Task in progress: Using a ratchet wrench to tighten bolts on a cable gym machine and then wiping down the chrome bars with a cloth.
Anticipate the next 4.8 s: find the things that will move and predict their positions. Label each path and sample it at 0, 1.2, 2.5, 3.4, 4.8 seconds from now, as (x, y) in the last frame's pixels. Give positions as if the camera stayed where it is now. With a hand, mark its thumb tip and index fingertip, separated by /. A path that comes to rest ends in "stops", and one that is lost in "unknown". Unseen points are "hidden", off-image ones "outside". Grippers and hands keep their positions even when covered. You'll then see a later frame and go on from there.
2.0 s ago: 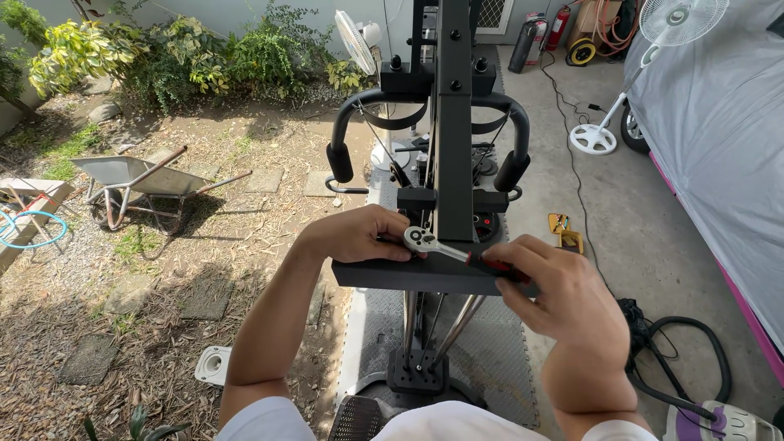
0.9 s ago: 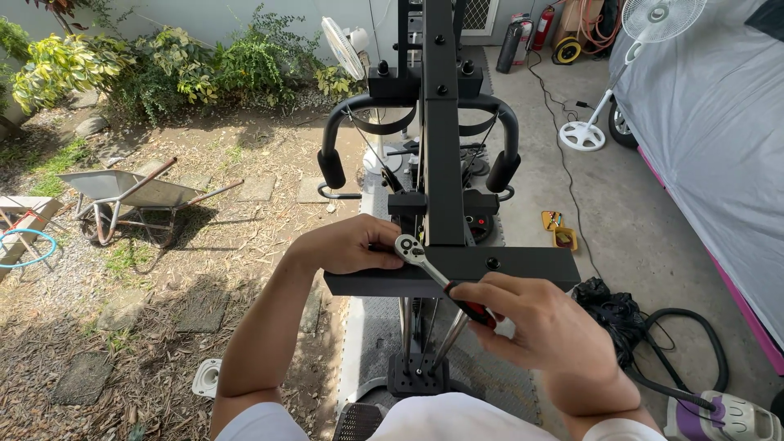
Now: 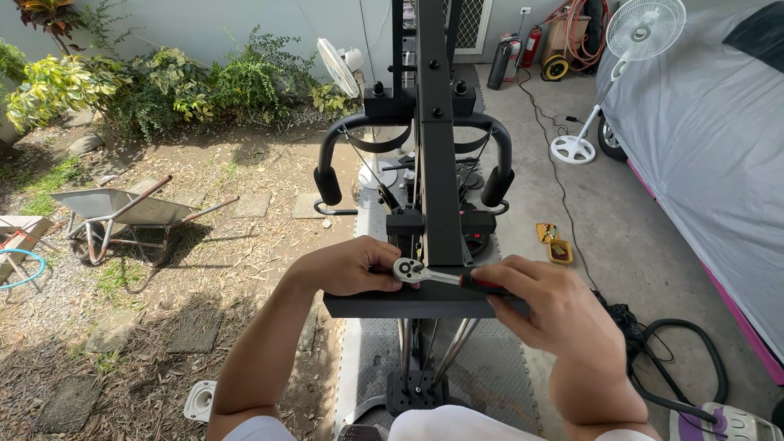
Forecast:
ratchet wrench with red and black handle: (453, 279) (445, 249) (443, 244) (449, 256) (454, 274)
right hand: (494, 300)/(479, 271) (478, 246)/(468, 226) (474, 243)/(463, 221) (480, 265)/(462, 240) (480, 292)/(452, 255)

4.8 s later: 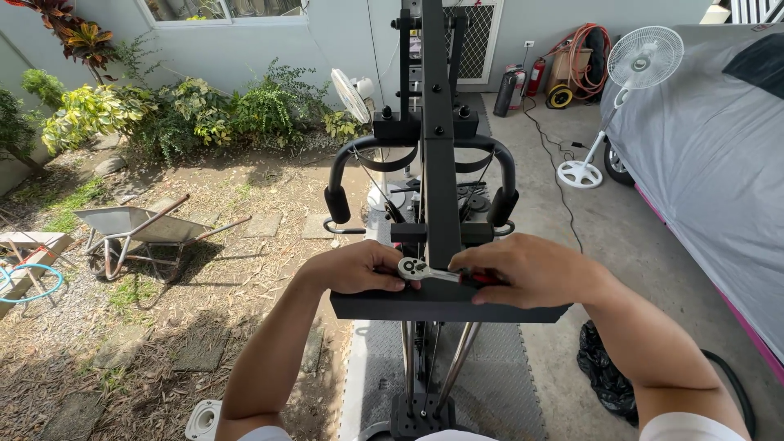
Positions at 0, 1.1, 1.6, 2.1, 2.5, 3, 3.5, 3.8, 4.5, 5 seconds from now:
ratchet wrench with red and black handle: (452, 277) (443, 284) (439, 267) (441, 267) (429, 250) (431, 250) (431, 248) (442, 289) (438, 255) (443, 269)
left hand: (403, 290)/(418, 285) (396, 299)/(412, 297) (397, 300)/(411, 294) (398, 298)/(412, 293) (398, 294)/(413, 289) (394, 308)/(415, 283) (388, 321)/(391, 288) (387, 319)/(400, 286) stops
right hand: (476, 293)/(450, 259) (468, 304)/(445, 267) (459, 280)/(443, 258) (461, 277)/(446, 255) (448, 251)/(437, 233) (448, 253)/(436, 236) (449, 254)/(437, 235) (459, 319)/(445, 278) (455, 259)/(446, 239) (462, 279)/(460, 258)

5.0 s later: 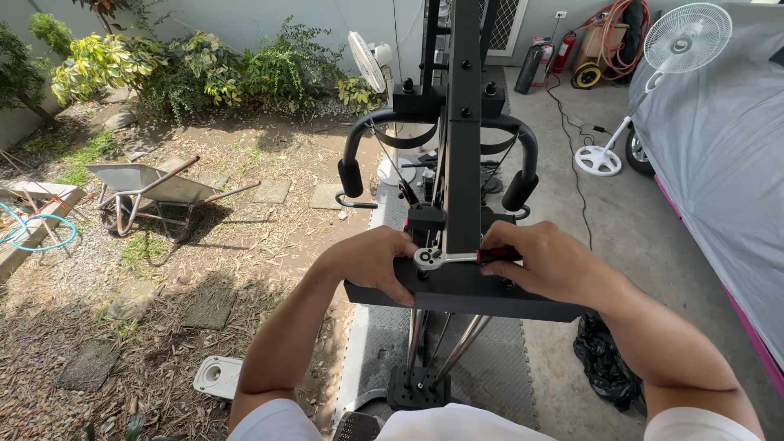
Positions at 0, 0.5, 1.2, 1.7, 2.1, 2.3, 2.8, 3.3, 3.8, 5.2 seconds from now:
ratchet wrench with red and black handle: (467, 257) (465, 244) (462, 238) (459, 228) (462, 228) (460, 230) (464, 228) (465, 225) (467, 223) (454, 225)
small chrome socket: (424, 271) (425, 269) (420, 255) (422, 250) (423, 248) (421, 249) (425, 247) (425, 246) (427, 243) hidden
left hand: (405, 306)/(420, 270) (410, 307)/(416, 263) (373, 255)/(367, 249) (374, 249)/(368, 245) (374, 245)/(368, 243) (373, 244)/(368, 242) (375, 243)/(371, 241) (397, 244)/(382, 221) (430, 280)/(413, 237) (433, 244)/(416, 239)
right hand: (486, 270)/(486, 248) (484, 318)/(476, 220) (482, 242)/(478, 228) (475, 233)/(477, 212) (470, 289)/(481, 215) (470, 288)/(481, 221) (474, 288)/(484, 218) (482, 232)/(480, 212) (482, 229)/(486, 211) (445, 247)/(445, 211)

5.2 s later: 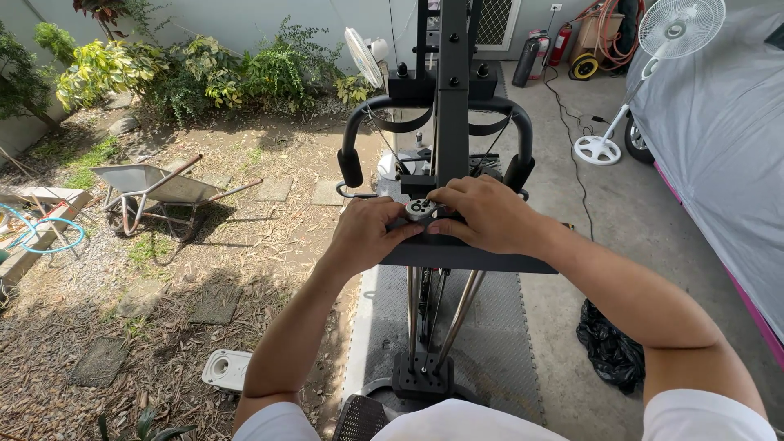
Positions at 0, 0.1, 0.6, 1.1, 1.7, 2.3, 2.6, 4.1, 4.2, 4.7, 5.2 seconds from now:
ratchet wrench with red and black handle: (441, 209) (433, 207) (455, 172) (439, 251) (399, 299) (400, 305) (354, 300) (338, 287) (354, 304) (401, 295) (395, 305)
small chrome socket: hidden hidden (417, 218) (413, 218) (415, 215) (437, 221) hidden hidden hidden hidden hidden
left hand: (421, 229)/(406, 225) (421, 231)/(406, 227) (423, 229)/(414, 221) (415, 264)/(399, 236) (394, 270)/(401, 283) (391, 270)/(398, 285) (348, 267)/(351, 259) (343, 264)/(351, 241) (371, 278)/(372, 263) (415, 283)/(419, 277) (413, 292)/(413, 279)
right hand: (433, 231)/(432, 197) (418, 231)/(424, 197) (429, 179)/(443, 153) (442, 259)/(427, 213) (407, 228)/(413, 215) (427, 226)/(428, 217) (452, 318)/(437, 312) (594, 279)/(559, 253) (530, 275)/(520, 271) (486, 291)/(476, 287) (513, 256)/(507, 256)

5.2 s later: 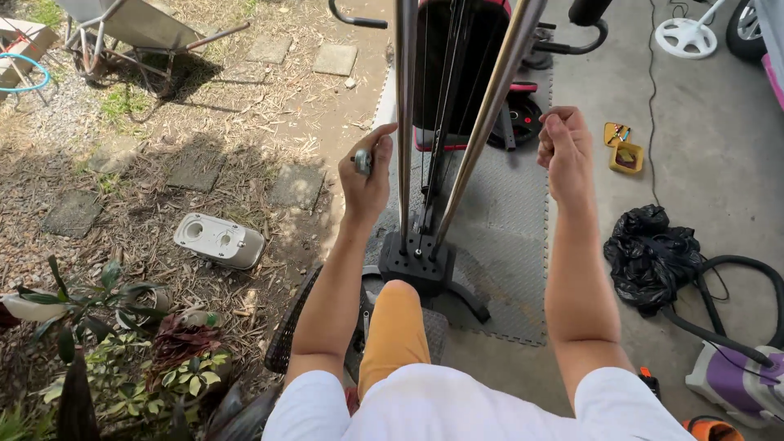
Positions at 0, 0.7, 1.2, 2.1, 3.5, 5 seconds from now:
ratchet wrench with red and black handle: (366, 164) (461, 331) (430, 351) (413, 346) (502, 400) (405, 368)
small chrome socket: hidden (492, 290) (463, 301) (439, 324) hidden hidden
left hand: (393, 146)/(398, 132) (475, 289)/(474, 289) (435, 298)/(446, 302) (444, 329)/(427, 316) (494, 377)/(489, 374) (409, 366)/(396, 363)
right hand: (554, 117)/(544, 120) (489, 296)/(492, 285) (463, 308)/(464, 295) (447, 321)/(438, 318) (480, 345)/(473, 349) (456, 342)/(453, 342)

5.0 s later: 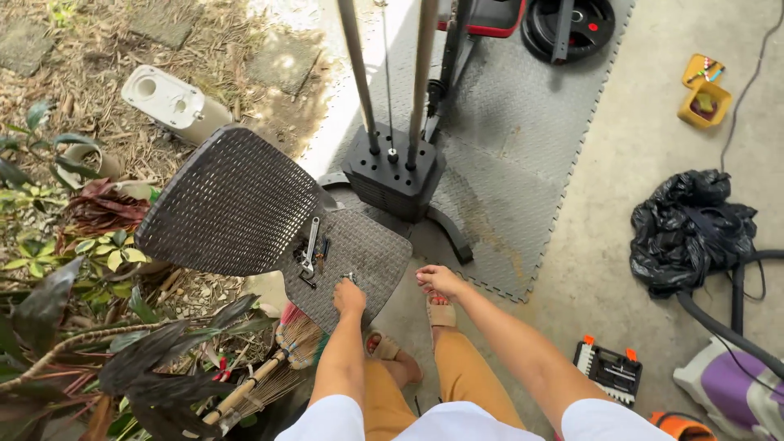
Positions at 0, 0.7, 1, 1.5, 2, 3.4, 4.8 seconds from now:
ratchet wrench with red and black handle: (349, 289) (407, 275) stops
small chrome socket: hidden (613, 147) (716, 97) outside outside hidden hidden
left hand: (358, 290)/(346, 284) (611, 131)/(630, 136) (722, 76)/(737, 77) outside outside outside outside
right hand: (417, 274)/(415, 274) (645, 171)/(628, 169) (783, 106)/(763, 105) outside outside outside outside

